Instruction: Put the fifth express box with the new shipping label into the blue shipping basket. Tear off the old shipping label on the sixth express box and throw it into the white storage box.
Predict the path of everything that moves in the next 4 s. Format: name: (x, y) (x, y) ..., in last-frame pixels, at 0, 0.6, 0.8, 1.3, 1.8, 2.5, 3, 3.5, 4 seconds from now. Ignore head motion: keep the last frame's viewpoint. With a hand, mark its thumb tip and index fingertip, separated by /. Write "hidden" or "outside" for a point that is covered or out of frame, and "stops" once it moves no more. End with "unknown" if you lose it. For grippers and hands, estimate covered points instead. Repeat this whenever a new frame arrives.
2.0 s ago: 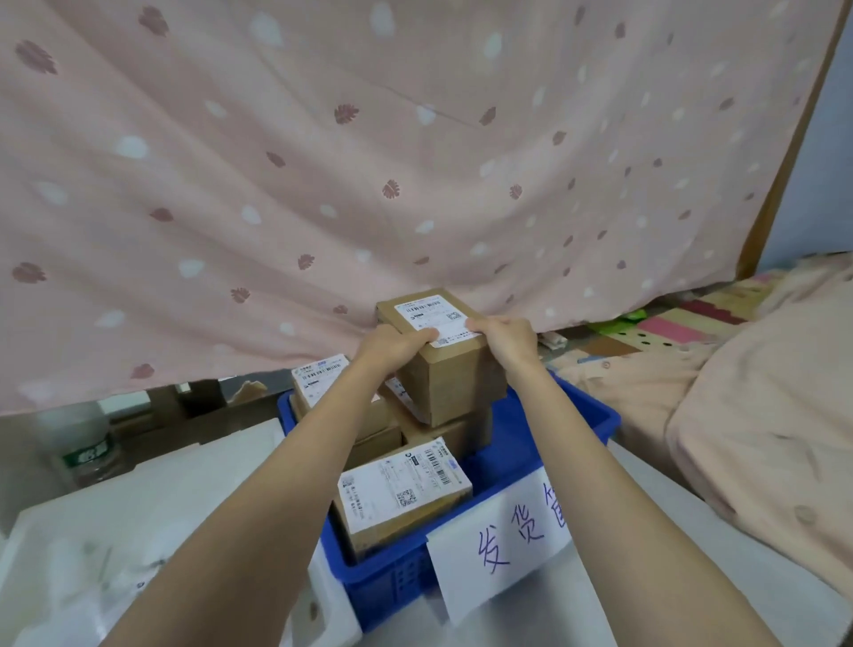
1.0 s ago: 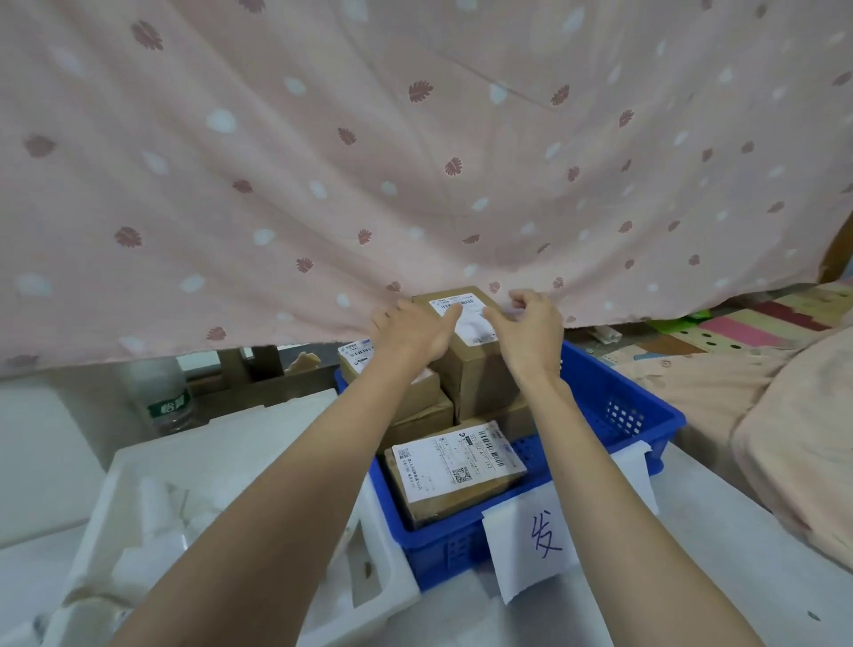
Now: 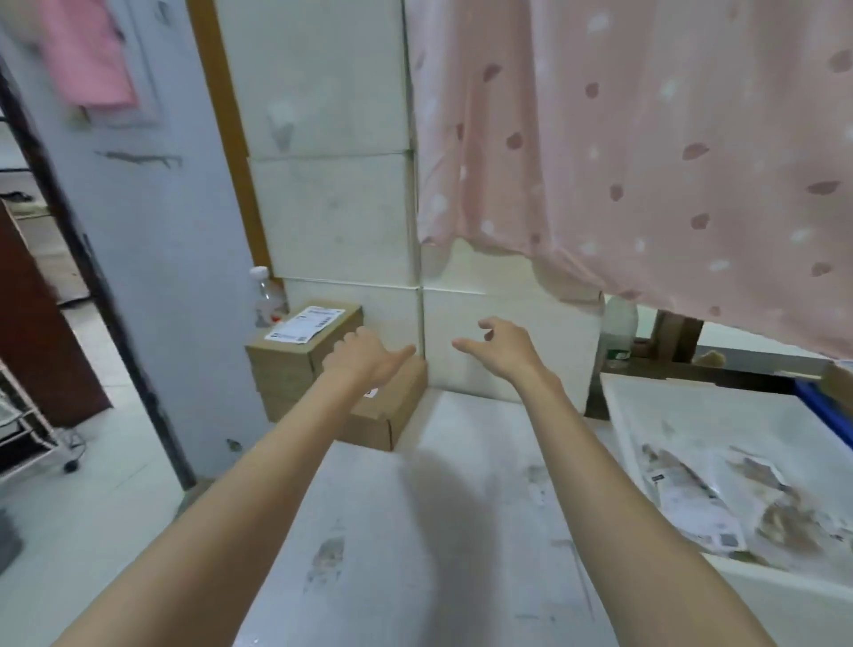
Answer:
taped cardboard box: (301, 352) (301, 352) (301, 352) (309, 347) (328, 338) (429, 409) (454, 492) (476, 525) (479, 524)
old white shipping label: (305, 324) (305, 324) (305, 324) (305, 324) (325, 314) (426, 380) (452, 464) (476, 499) (475, 498)
left hand: (413, 343)/(361, 339) (319, 385)/(293, 415) (279, 348)/(247, 384) (273, 337)/(241, 357) (296, 327)/(264, 349) (406, 409)/(387, 432) (440, 518)/(416, 524) (431, 494)/(416, 531) (442, 437)/(445, 428)
right hand: (453, 338)/(481, 324) (379, 379)/(403, 384) (361, 357)/(385, 370) (302, 337)/(327, 351) (329, 327)/(345, 342) (445, 405)/(447, 426) (482, 493)/(477, 493) (519, 537)/(514, 533) (474, 437)/(459, 430)

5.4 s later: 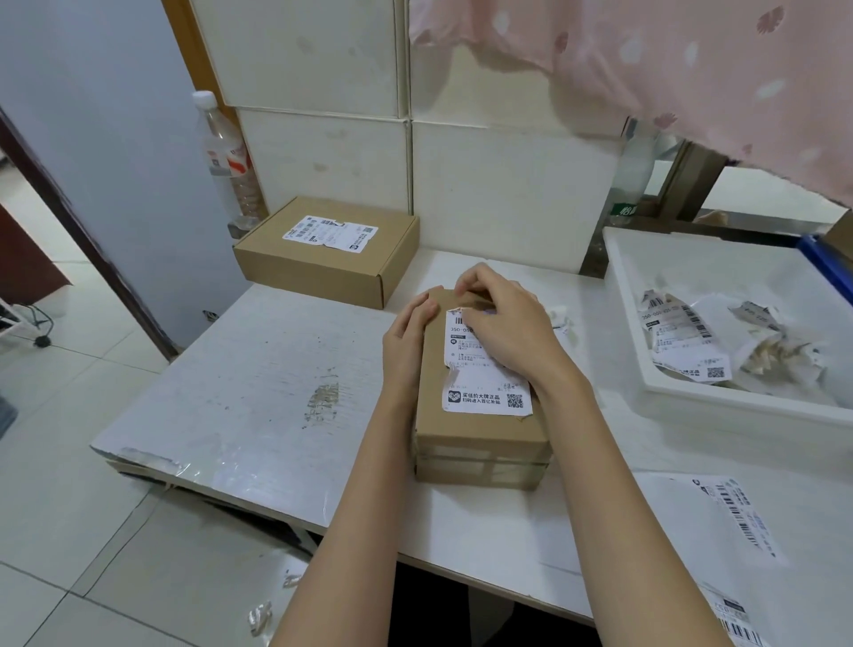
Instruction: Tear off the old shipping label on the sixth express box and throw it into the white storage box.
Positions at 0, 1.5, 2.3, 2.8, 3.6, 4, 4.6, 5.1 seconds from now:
old white shipping label: (477, 368) (478, 375) (478, 370) (479, 370) (476, 376) (479, 375) (486, 375) (471, 386)
right hand: (472, 306)/(456, 296) (469, 313)/(458, 317) (488, 307)/(476, 312) (476, 310)/(472, 313) (466, 321)/(453, 323) (473, 318)/(452, 315) (477, 316)/(463, 313) (468, 344)/(474, 359)

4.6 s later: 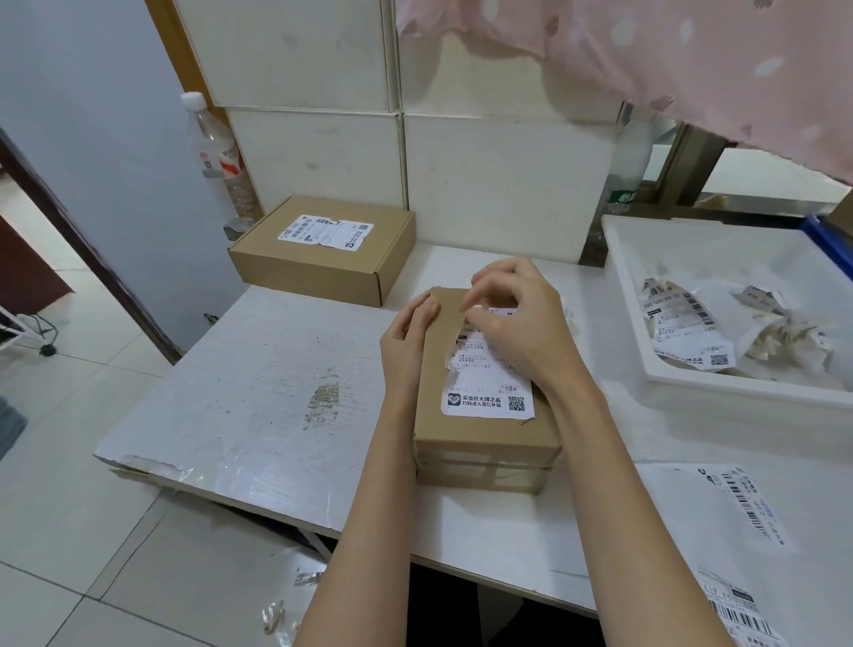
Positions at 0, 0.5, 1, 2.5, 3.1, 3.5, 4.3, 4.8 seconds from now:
old white shipping label: (485, 370) (470, 382) (480, 375) (491, 369) stops
right hand: (475, 310)/(459, 308) (466, 339)/(472, 354) (447, 315)/(485, 346) (505, 317)/(517, 346) (522, 305)/(498, 299) (521, 303)/(504, 299) (536, 303)/(523, 303) (531, 302)/(519, 308)

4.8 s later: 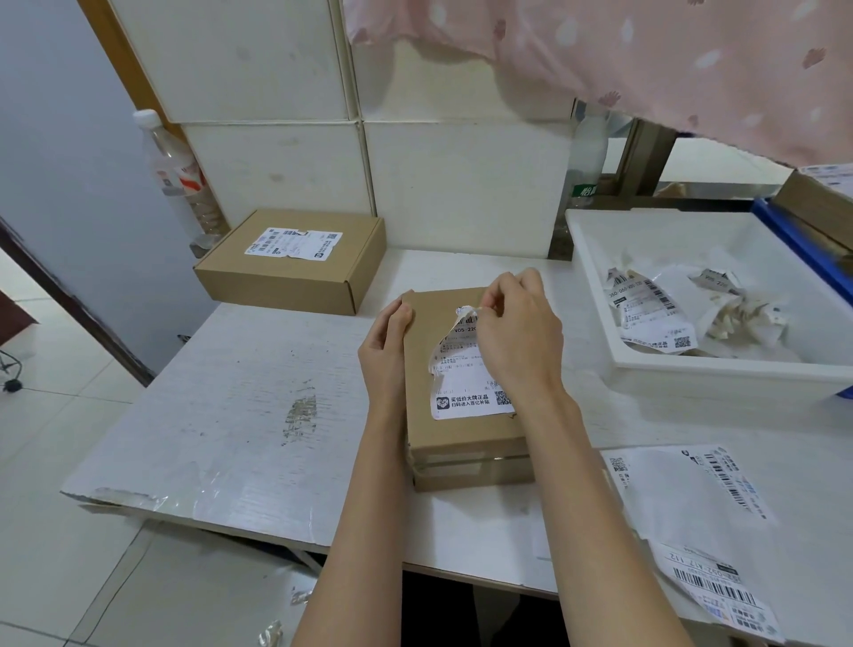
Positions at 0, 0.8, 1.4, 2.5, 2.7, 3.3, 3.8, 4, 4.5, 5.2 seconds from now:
right hand: (499, 299)/(488, 307) (486, 305)/(476, 311) (487, 284)/(471, 295) (466, 295)/(461, 302) (466, 300)/(458, 306) (490, 310)/(469, 297) (485, 302)/(476, 319) (483, 313)/(474, 312) (498, 320)/(493, 324) (444, 340)/(456, 351)

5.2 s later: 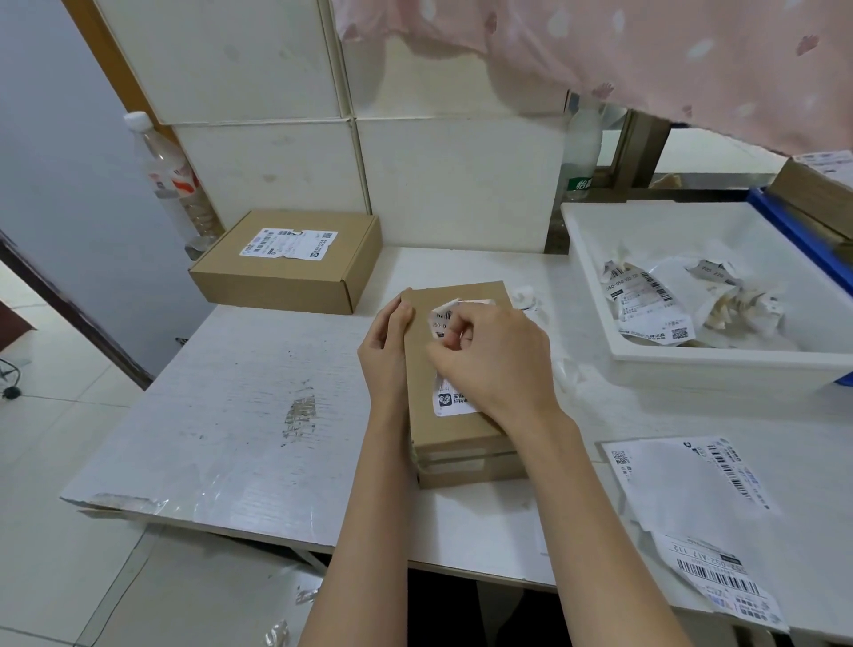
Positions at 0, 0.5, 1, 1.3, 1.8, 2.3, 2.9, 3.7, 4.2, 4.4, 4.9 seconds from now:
old white shipping label: (452, 360) (456, 365) (457, 364) (459, 363) (459, 363) (458, 363) (455, 365) (466, 335) (468, 353) (467, 339) (474, 341)
right hand: (441, 337)/(454, 348) (461, 326)/(471, 346) (472, 328)/(481, 348) (475, 330)/(484, 347) (473, 315)/(490, 344) (471, 300)/(485, 343) (452, 305)/(482, 346) (418, 350)/(464, 379) (454, 354)/(471, 379) (415, 360)/(468, 383) (446, 343)/(479, 374)

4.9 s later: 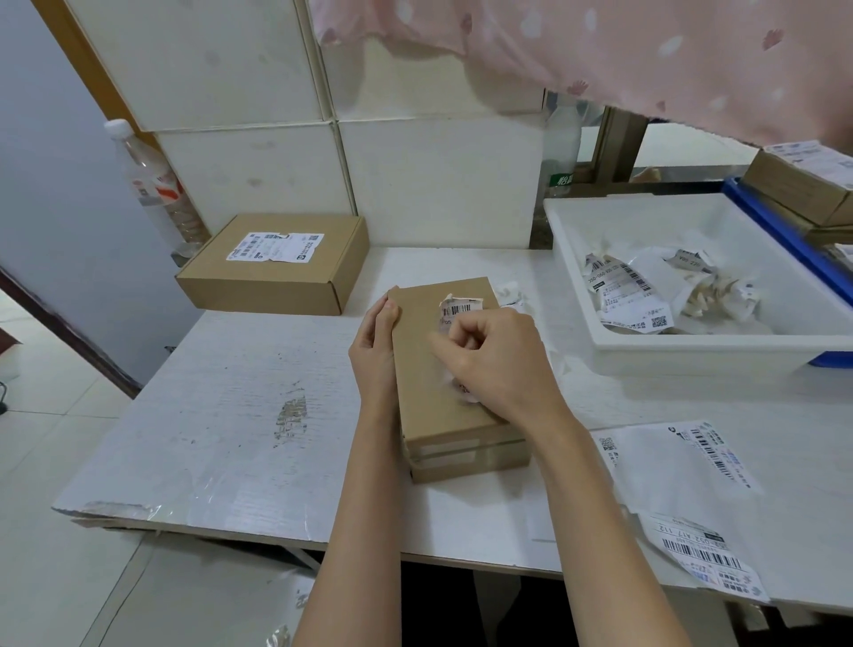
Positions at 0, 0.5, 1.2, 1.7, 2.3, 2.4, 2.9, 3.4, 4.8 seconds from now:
old white shipping label: (458, 335) (456, 350) (445, 351) (449, 348) (450, 348) (450, 348) (448, 348) (447, 349) (446, 334)
right hand: (432, 338)/(464, 367) (492, 327)/(484, 300) (469, 321)/(456, 292) (471, 329)/(481, 335) (463, 326)/(483, 312) (469, 330)/(482, 306) (462, 315)/(492, 303) (467, 329)/(473, 297) (453, 344)/(455, 317)

